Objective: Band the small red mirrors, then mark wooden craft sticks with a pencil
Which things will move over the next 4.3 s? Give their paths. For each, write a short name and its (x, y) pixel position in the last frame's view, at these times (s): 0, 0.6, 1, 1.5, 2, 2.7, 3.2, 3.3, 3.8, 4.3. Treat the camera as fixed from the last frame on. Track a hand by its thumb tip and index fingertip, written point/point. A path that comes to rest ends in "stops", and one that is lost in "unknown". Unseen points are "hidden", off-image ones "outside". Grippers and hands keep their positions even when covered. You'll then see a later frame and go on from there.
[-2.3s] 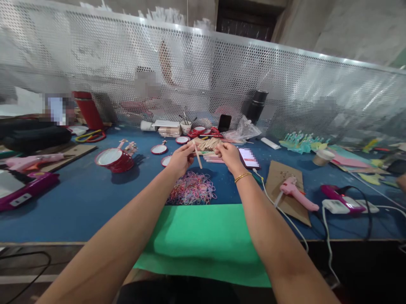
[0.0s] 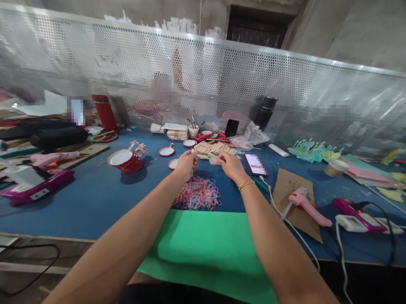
wooden craft stick: (192, 165) (200, 155) (200, 154) (205, 156) (209, 154) (201, 160) (196, 164) (195, 165) (204, 163) (205, 160)
pink pencil: (215, 163) (216, 158) (219, 149) (223, 151) (227, 151) (219, 152) (222, 161) (222, 161) (214, 160) (219, 159)
small clear ruler: (215, 157) hidden hidden hidden hidden hidden (214, 162) (214, 162) (204, 157) (205, 157)
left hand: (200, 151)/(196, 155) (211, 154)/(207, 156) (210, 153)/(205, 160) (215, 156)/(210, 164) (219, 156)/(212, 167) (211, 149)/(206, 155) (199, 149)/(202, 153) (201, 149)/(203, 152) (204, 147)/(204, 150) (207, 152)/(207, 150)
right hand: (219, 160)/(218, 161) (216, 155)/(219, 153) (223, 145)/(225, 145) (224, 142)/(219, 150) (219, 144)/(219, 155) (207, 154)/(207, 147) (219, 167)/(217, 161) (219, 166)/(217, 160) (203, 160)/(207, 156) (205, 156)/(211, 155)

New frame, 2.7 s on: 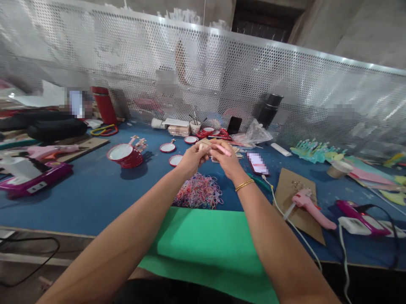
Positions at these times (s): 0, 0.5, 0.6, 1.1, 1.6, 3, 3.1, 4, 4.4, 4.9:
pink pencil: (222, 149) (224, 159) (224, 158) (217, 157) (222, 156) (221, 158) (221, 157) stops
small clear ruler: hidden (215, 159) (215, 159) (205, 154) stops
left hand: (213, 146)/(208, 152) (201, 146)/(203, 150) (202, 146)/(204, 149) (206, 143)/(205, 147) (209, 149)/(209, 146) (211, 158)/(210, 153) stops
right hand: (208, 151)/(209, 144) (220, 164)/(218, 159) (220, 163)/(218, 158) (204, 157)/(209, 153) (207, 153)/(213, 152) (213, 151)/(214, 153) stops

